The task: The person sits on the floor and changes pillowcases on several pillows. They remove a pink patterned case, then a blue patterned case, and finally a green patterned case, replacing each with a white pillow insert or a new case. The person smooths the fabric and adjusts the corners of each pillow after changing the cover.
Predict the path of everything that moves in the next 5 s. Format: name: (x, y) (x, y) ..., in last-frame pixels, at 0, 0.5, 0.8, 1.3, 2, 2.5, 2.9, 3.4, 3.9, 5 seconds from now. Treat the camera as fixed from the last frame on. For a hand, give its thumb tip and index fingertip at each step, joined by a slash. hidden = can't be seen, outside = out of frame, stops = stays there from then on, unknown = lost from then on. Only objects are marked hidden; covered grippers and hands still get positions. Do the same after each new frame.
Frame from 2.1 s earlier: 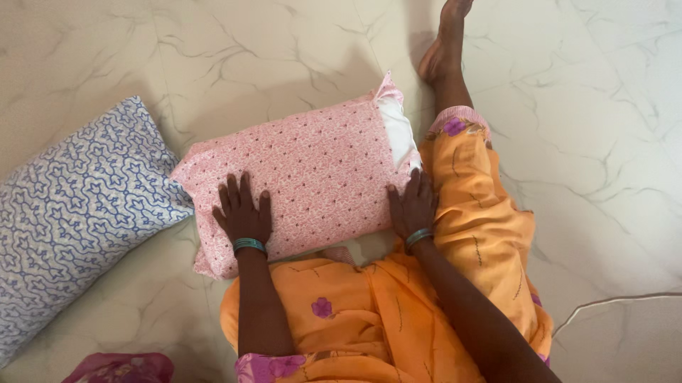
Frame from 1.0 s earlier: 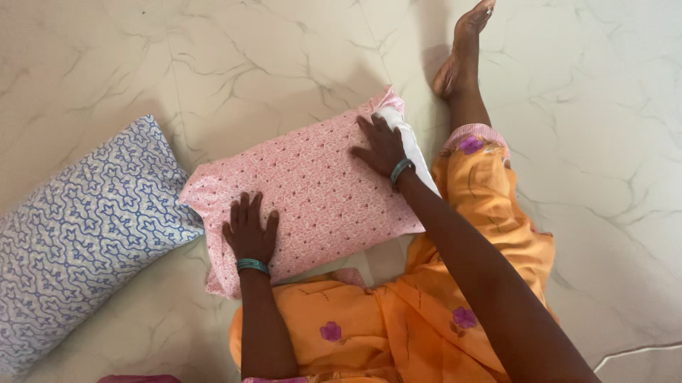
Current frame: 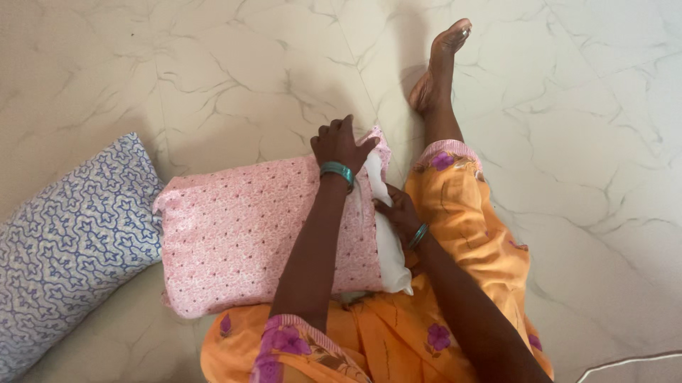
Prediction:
pink patterned pillow: (275, 232) (300, 185) (310, 162) (308, 171) (297, 238) (281, 238) stops
left hand: (371, 138)/(351, 120) (439, 188)/(438, 188) (381, 226)/(369, 216) (333, 249)/(326, 250) (419, 283)/(414, 295) (275, 229)/(249, 209) (285, 235)/(256, 215) (287, 234)/(257, 214) (275, 227)/(244, 207) (244, 222)/(211, 209)
right hand: (375, 204)/(370, 189) (383, 196)/(385, 187) (385, 195)/(386, 187) (373, 219)/(376, 202) (373, 223)/(373, 208) (384, 222)/(381, 208) (352, 184)/(357, 171) (296, 230)/(294, 194) (311, 215)/(313, 181) (311, 211)/(322, 176)

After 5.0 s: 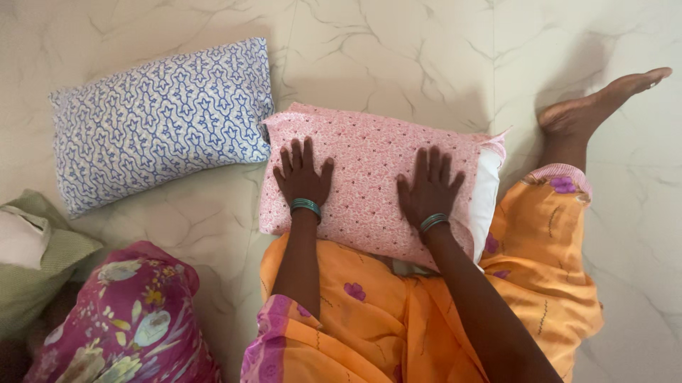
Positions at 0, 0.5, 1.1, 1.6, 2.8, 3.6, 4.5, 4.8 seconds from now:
pink patterned pillow: (378, 183) (378, 183) (373, 186) (406, 174) (377, 163) stops
left hand: (331, 161)/(306, 138) (326, 161)/(302, 140) (284, 183)/(256, 196) (224, 146)/(210, 142) (335, 166)/(317, 139) (346, 164)/(332, 137) (350, 165)/(338, 136) (351, 165)/(339, 137)
right hand: (398, 177)/(422, 148) (369, 179)/(388, 145) (464, 208)/(491, 198) (576, 169)/(572, 138) (366, 148)/(389, 115) (429, 149)/(461, 131) (451, 131)/(477, 117) (419, 175)/(440, 151)

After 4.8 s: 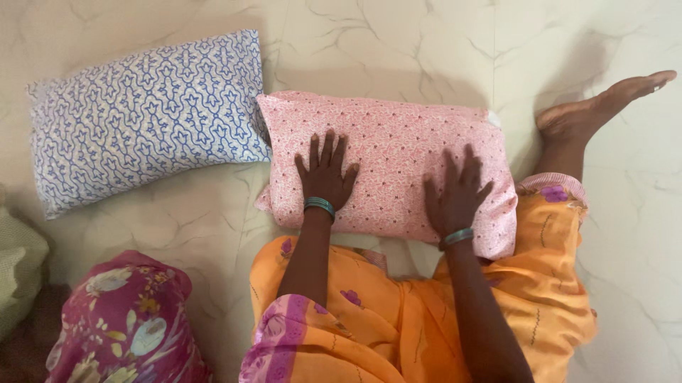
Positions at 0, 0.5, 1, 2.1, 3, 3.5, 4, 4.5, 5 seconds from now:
pink patterned pillow: (389, 170) (389, 170) (382, 165) outside outside stops
blue patterned pillowcase: (147, 119) (147, 119) (147, 119) (147, 119) (144, 131) (390, 185) (409, 186) (463, 231) (403, 162)
left hand: (356, 166)/(343, 136) (349, 161)/(329, 132) (297, 173)/(270, 172) (297, 169)/(300, 167) (242, 154)/(241, 164) (432, 259)/(435, 249) (292, 168)/(278, 177) (219, 156)/(171, 136) (294, 167)/(261, 160)
right hand: (426, 177)/(449, 152) (447, 176)/(487, 155) (455, 166)/(474, 155) (668, 213)/outside (523, 214)/(528, 202) (497, 212)/(481, 199) (498, 210)/(489, 197) (588, 191)/(589, 150) (462, 206)/(464, 190)

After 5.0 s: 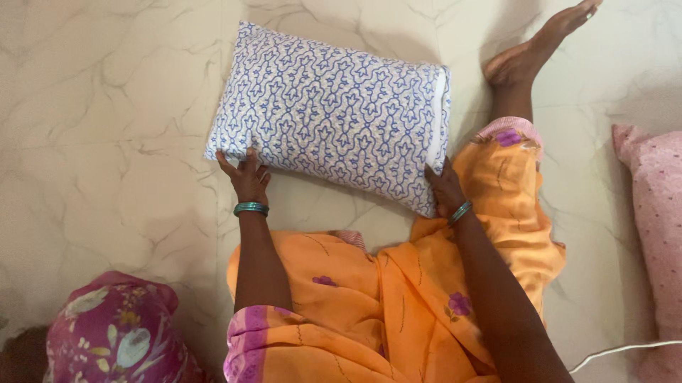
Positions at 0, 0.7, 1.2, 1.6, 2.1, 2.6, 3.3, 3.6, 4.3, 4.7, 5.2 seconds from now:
blue patterned pillowcase: (332, 117) (318, 171) (309, 164) (313, 165) (306, 170) (284, 175) (306, 152) (299, 153) (300, 161) (301, 164) (308, 149)
white pillow insert: (437, 119) (412, 167) (405, 125) (396, 112) (390, 170) (366, 172) (405, 143) (400, 132) (406, 132) (410, 132) (417, 121)
left hand: (256, 154)/(223, 153) (326, 164)/(303, 133) (332, 172)/(316, 140) (328, 171)/(309, 142) (405, 131)/(386, 126) (307, 98)/(296, 104) (398, 235)/(378, 242) (398, 234)/(376, 247) (381, 246)/(370, 250) (369, 244)/(367, 251) (350, 227)/(349, 222)
right hand: (426, 166)/(427, 151) (429, 204)/(422, 199) (406, 144)/(404, 139) (380, 119)/(379, 111) (371, 174)/(370, 162) (393, 186)/(394, 184) (401, 162)/(398, 162) (401, 143)/(396, 148) (407, 140)/(403, 139) (410, 138)/(402, 138) (423, 114)/(412, 108)

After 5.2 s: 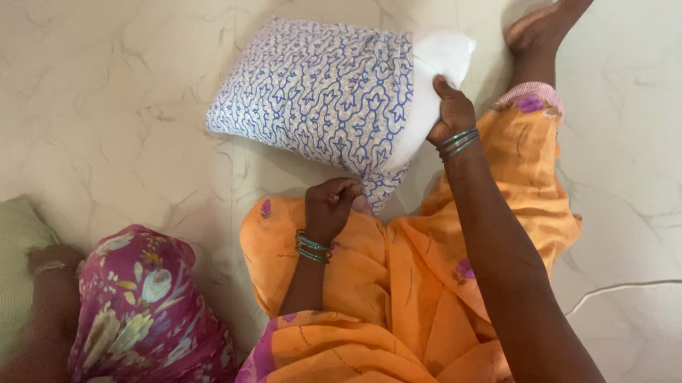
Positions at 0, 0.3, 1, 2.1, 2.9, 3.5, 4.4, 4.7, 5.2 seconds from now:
blue patterned pillowcase: (318, 96) (326, 72) (312, 64) (342, 121) (317, 124) (313, 122) (325, 94) (323, 99) (331, 136)
white pillow insert: (432, 83) (441, 48) (405, 102) (451, 142) (460, 117) (457, 110) (441, 90) (450, 86) (468, 110)
left hand: (359, 186)/(358, 182) (372, 181)/(369, 177) (289, 159)/(283, 165) (270, 138)/(258, 135) (188, 47)/(205, 44) (160, 53)/(177, 79) (226, 121)/(242, 133) (220, 125)/(228, 131) (208, 131)/(190, 136)
right hand: (438, 74)/(427, 68) (446, 47)/(439, 45) (459, 56)/(452, 44) (461, 135)/(469, 112) (472, 85)/(467, 76) (480, 72)/(476, 92) (451, 95)/(467, 94) (477, 71)/(475, 71) (519, 76)/(542, 66)

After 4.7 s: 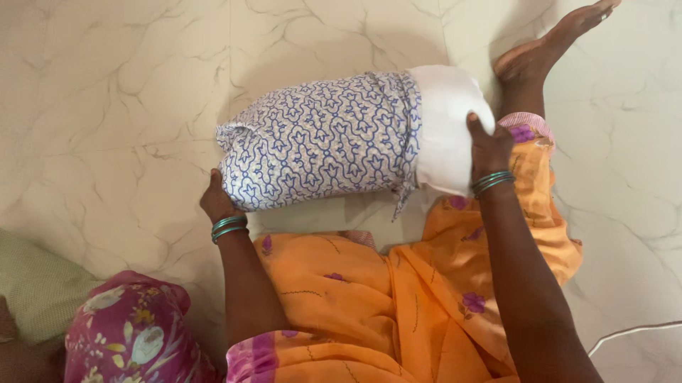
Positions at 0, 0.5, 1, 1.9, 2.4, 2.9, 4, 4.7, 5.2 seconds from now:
blue patterned pillowcase: (320, 140) (328, 174) (332, 184) (326, 178) (342, 133) (333, 139) (266, 161) stops
white pillow insert: (445, 130) (465, 151) (473, 165) (480, 160) (497, 148) (481, 157) (485, 182) (486, 178) (482, 185)
left hand: (216, 170)/(224, 176) (204, 175)/(185, 181) (266, 152)/(223, 158) (194, 176)/(203, 178) (303, 178)/(292, 190) (285, 166)/(283, 165) (328, 167)/(314, 155) (323, 174)/(315, 171) (323, 164)/(315, 160)
right hand: (472, 116)/(469, 115) (514, 119)/(537, 109) (438, 108)/(487, 90) (566, 102)/(584, 102) (572, 99)/(585, 114) (555, 102)/(560, 109) (567, 127)/(637, 109) (387, 125)/(414, 105) (424, 130)/(436, 108)

